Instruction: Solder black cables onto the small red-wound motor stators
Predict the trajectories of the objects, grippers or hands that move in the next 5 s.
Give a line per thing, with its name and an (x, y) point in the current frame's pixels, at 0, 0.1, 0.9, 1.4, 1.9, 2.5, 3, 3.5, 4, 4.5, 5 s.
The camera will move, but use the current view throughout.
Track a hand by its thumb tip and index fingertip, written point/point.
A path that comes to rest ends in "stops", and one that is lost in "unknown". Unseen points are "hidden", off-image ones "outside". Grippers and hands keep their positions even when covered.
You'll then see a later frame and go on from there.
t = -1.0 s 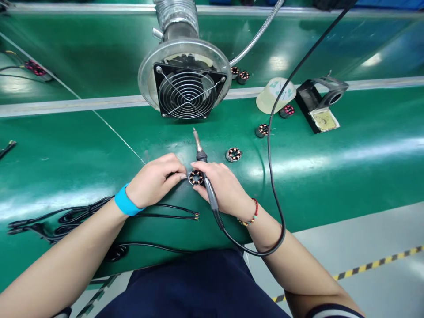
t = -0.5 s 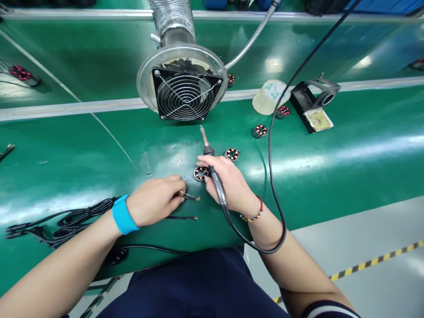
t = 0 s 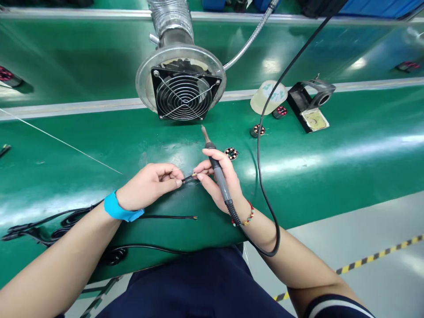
soldering iron with black and grey handle: (218, 173) (218, 173) (220, 174) (218, 175) (244, 210) (245, 210) (234, 199) (213, 180) (205, 180) (209, 179) (245, 210)
black cable with stripped ends: (185, 180) (185, 181) (186, 181) (184, 182) (183, 175) (184, 175) (183, 175) (181, 174) (181, 176) stops
left hand: (185, 182)/(182, 184) (185, 182)/(182, 185) (189, 176)/(181, 193) (189, 178)/(187, 184) (186, 173)/(186, 179) (185, 171)/(184, 178) (186, 171)/(184, 178) (185, 171)/(185, 175) (182, 173)/(181, 175) (185, 177)/(187, 181) (186, 180)/(186, 185)
right hand: (197, 175)/(202, 153) (197, 175)/(202, 153) (196, 178)/(204, 153) (203, 173)/(200, 153) (217, 197)/(220, 189) (213, 197)/(218, 190) (210, 189)/(210, 169) (199, 172)/(190, 154) (193, 176)/(185, 158) (193, 177)/(188, 155) (219, 193)/(219, 179)

